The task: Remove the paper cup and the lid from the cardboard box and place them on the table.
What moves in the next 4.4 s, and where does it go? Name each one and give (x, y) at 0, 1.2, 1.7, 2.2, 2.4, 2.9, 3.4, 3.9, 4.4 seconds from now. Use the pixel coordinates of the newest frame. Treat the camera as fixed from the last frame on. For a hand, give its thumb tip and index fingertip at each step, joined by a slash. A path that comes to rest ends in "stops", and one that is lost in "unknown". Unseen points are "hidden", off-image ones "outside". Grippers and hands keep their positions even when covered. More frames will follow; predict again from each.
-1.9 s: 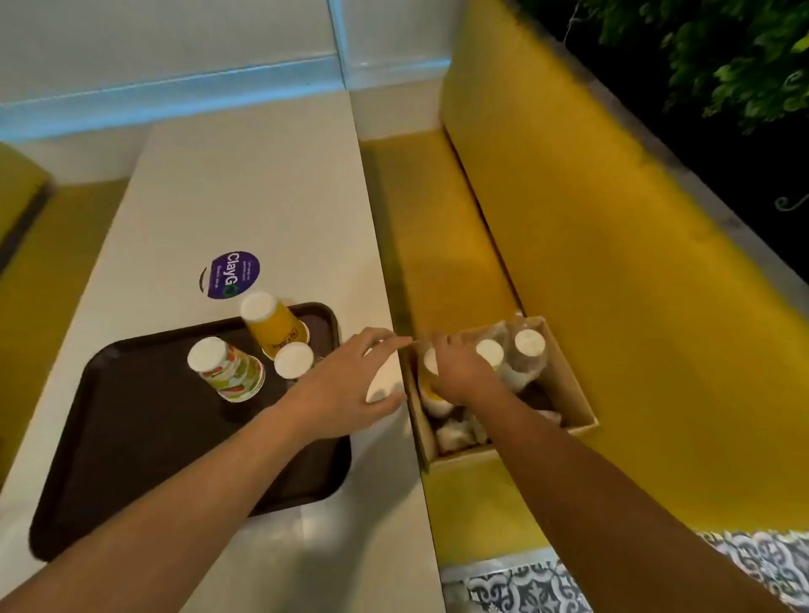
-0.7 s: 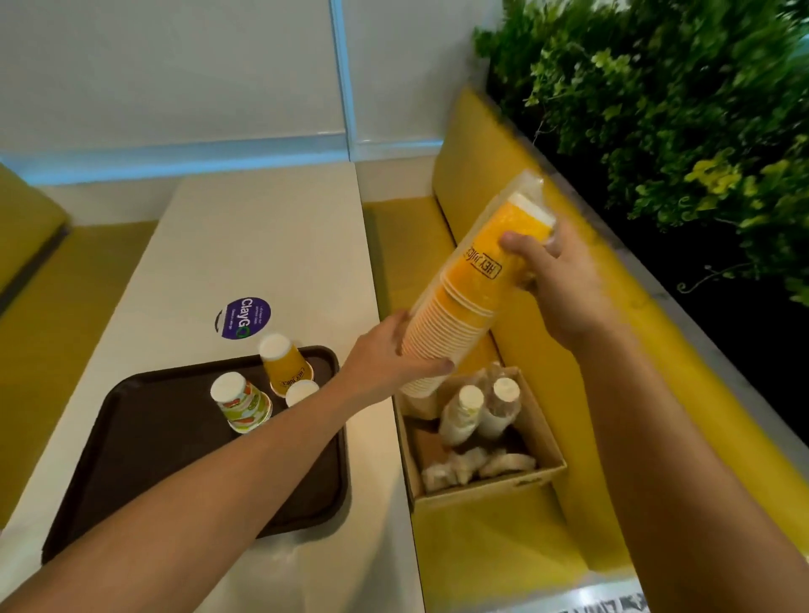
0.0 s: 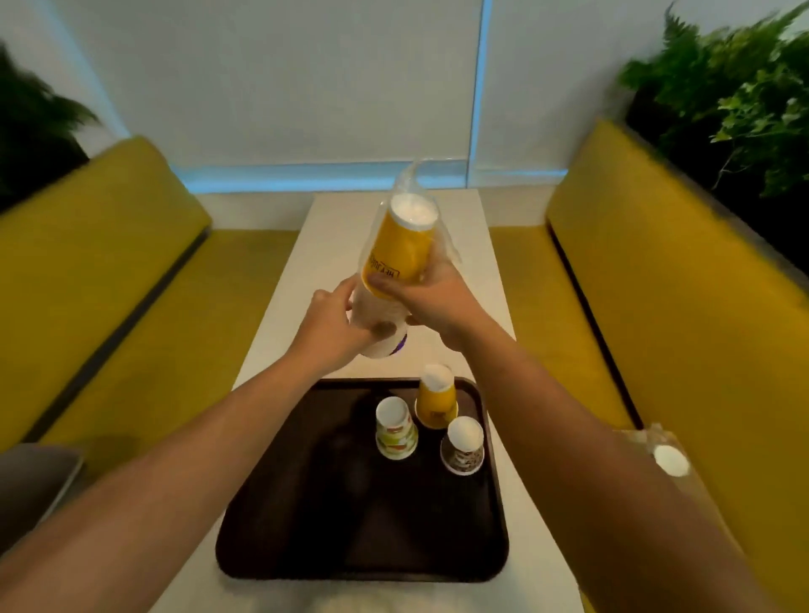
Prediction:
plastic-wrapped stack of yellow paper cups: (396, 268) (292, 302) (302, 321) (302, 321) (302, 321) (302, 321) (302, 321) (308, 307) (301, 308)
plastic-wrapped stack of green fruit-print cups: (602, 475) (602, 475) (602, 475) (597, 483) (599, 482) (689, 381) (509, 265) (371, 297) (348, 305)
left hand: (400, 325)/(373, 278) (297, 301)/(283, 288) (573, 394)/(557, 360) (600, 462)/(592, 433) (595, 459)/(588, 431) (667, 448)/(609, 365) (467, 304)/(434, 256) (311, 293)/(313, 268) (311, 297)/(300, 248)
right hand: (372, 275)/(414, 222) (349, 311)/(375, 270) (591, 407)/(599, 378) (626, 498)/(606, 459) (631, 494)/(609, 456) (751, 347)/(768, 339) (487, 279)/(510, 256) (353, 313)/(381, 288) (333, 329)/(368, 289)

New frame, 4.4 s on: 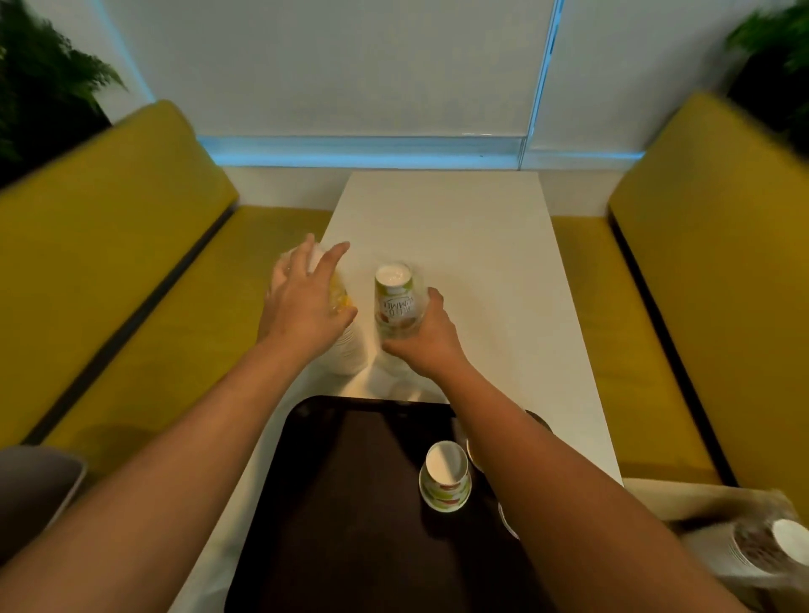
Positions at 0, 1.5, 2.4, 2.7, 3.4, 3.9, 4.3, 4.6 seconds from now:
plastic-wrapped stack of yellow paper cups: (336, 310) (321, 316) stops
plastic-wrapped stack of green fruit-print cups: (397, 316) (419, 349) (419, 349) (406, 320) (394, 277) stops
plastic-wrapped stack of leopard-print cups: (752, 550) (778, 543) (553, 308) (461, 321) (416, 334) (395, 330) stops
small bag of white lids: outside outside outside outside outside outside outside (659, 609)
left hand: (354, 306)/(343, 243) (792, 553)/(752, 474) (471, 305)/(479, 249) (405, 306)/(422, 269) (401, 216)/(395, 143) (802, 522)/(737, 434) outside/(751, 559) (756, 604)/(732, 545)
right hand: (379, 346)/(422, 297) outside (562, 327)/(601, 293) (448, 349)/(480, 295) (427, 357)/(462, 289) (729, 552)/(714, 506) (662, 602)/(651, 575) (693, 608)/(678, 597)

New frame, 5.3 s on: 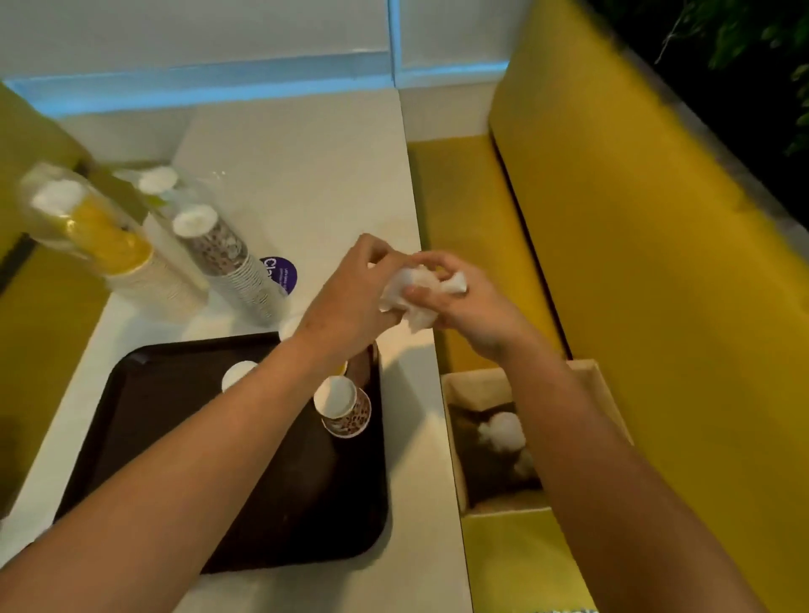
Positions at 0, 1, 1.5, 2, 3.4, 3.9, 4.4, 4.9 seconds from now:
small bag of white lids: (411, 293) (322, 257) (328, 266) (328, 266) (327, 261) (341, 257) (322, 250) (322, 250)
small bag of white lids: (502, 432) (499, 426) (498, 422) (498, 422) (368, 283) (377, 266) (389, 260) (389, 260)
small bag of white lids: (525, 465) (525, 465) (525, 465) (525, 465) (525, 465) (525, 465) (532, 427) (545, 433)
left hand: (403, 315)/(407, 261) (318, 248)/(319, 217) (519, 389)/(508, 354) (508, 412)/(508, 378) (321, 284)/(328, 257) (338, 265)/(339, 235) (514, 364)/(515, 305) (527, 424)/(522, 369)
right hand: (398, 288)/(403, 257) (369, 283)/(377, 233) (495, 430)/(511, 399) (486, 436)/(508, 405) (376, 275)/(401, 267) (394, 255)/(427, 256) (520, 418)/(555, 398) (515, 447)/(539, 409)

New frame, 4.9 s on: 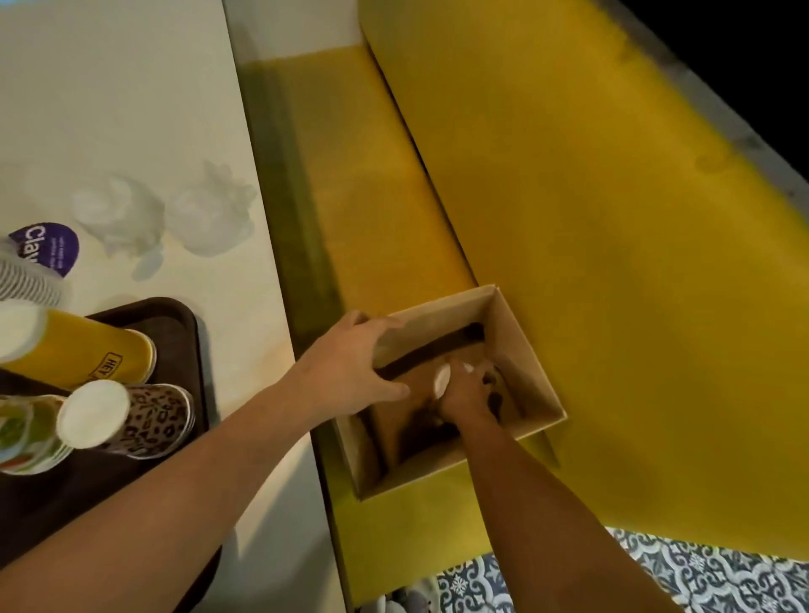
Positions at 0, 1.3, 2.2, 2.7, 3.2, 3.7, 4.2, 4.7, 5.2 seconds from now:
small bag of white lids: (453, 383) (226, 261) (98, 250) (117, 264) (134, 265) (145, 258) stops
left hand: (414, 385)/(404, 316) (154, 206)/(106, 161) outside (13, 312)/(15, 285) (18, 312)/(23, 280) outside outside outside outside
right hand: (431, 402)/(453, 353) (188, 225)/(201, 197) (84, 276)/(115, 218) (68, 305)/(75, 250) (111, 287)/(124, 238) (98, 246)/(90, 205) outside outside outside

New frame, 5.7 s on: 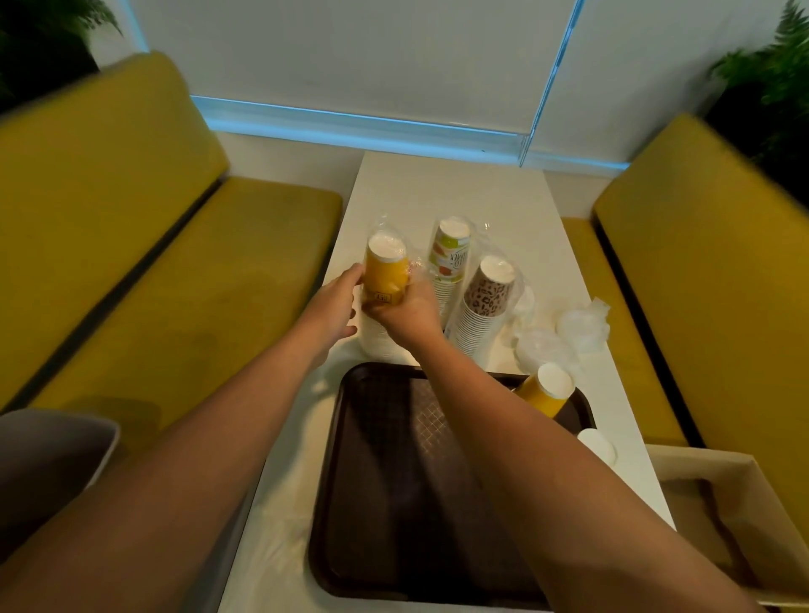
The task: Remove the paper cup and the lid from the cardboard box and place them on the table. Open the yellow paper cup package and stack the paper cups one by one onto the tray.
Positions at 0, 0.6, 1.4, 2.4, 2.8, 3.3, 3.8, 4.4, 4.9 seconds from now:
plastic-wrapped stack of yellow paper cups: (386, 288) (390, 284) (538, 375) outside outside outside outside outside outside
left hand: (360, 264)/(369, 274) (360, 265)/(376, 272) (470, 364)/(454, 334) outside outside outside unknown
right hand: (355, 305)/(390, 278) (371, 301)/(393, 278) (565, 409)/(559, 370) outside outside outside outside outside outside

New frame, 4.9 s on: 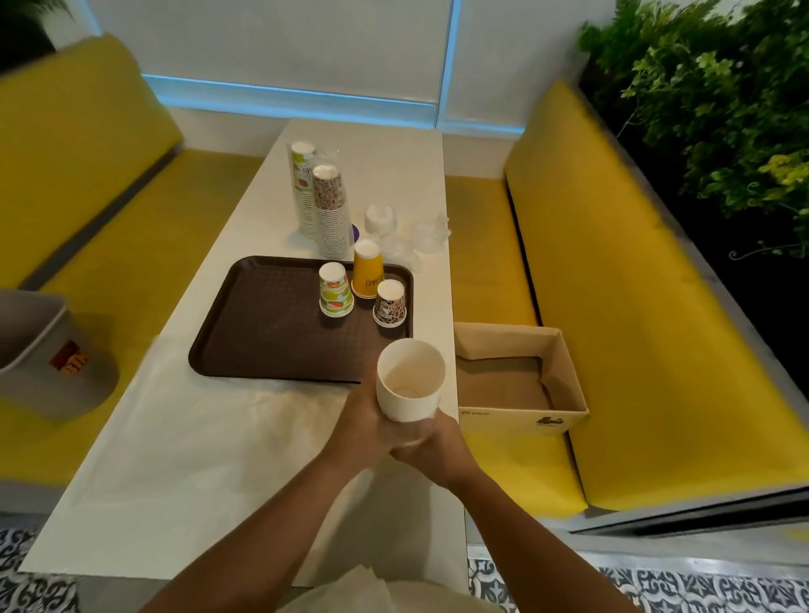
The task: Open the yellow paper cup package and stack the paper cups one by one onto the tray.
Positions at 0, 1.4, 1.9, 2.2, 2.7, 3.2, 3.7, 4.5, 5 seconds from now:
plastic-wrapped stack of yellow paper cups: (410, 386) (287, 267) (235, 270) (237, 269) (255, 267) (253, 281) (227, 260) (225, 234) (285, 222)
yellow paper cup: hidden hidden hidden (319, 252) (353, 246) (382, 289) (409, 205) (355, 223) (355, 223)
left hand: (440, 432)/(408, 365) (272, 333)/(289, 276) (223, 250)/(270, 251) (234, 246)/(278, 248) (260, 247)/(291, 251) (254, 273)/(289, 264) (241, 247)/(263, 247) (248, 221)/(266, 227) (309, 201)/(301, 218)
right hand: (381, 445)/(395, 402) (388, 266)/(378, 261) (322, 262)/(335, 245) (324, 254)/(334, 236) (372, 257)/(381, 230) (392, 329)/(378, 284) (401, 232)/(405, 231) (374, 229)/(399, 195) (341, 241)/(358, 227)

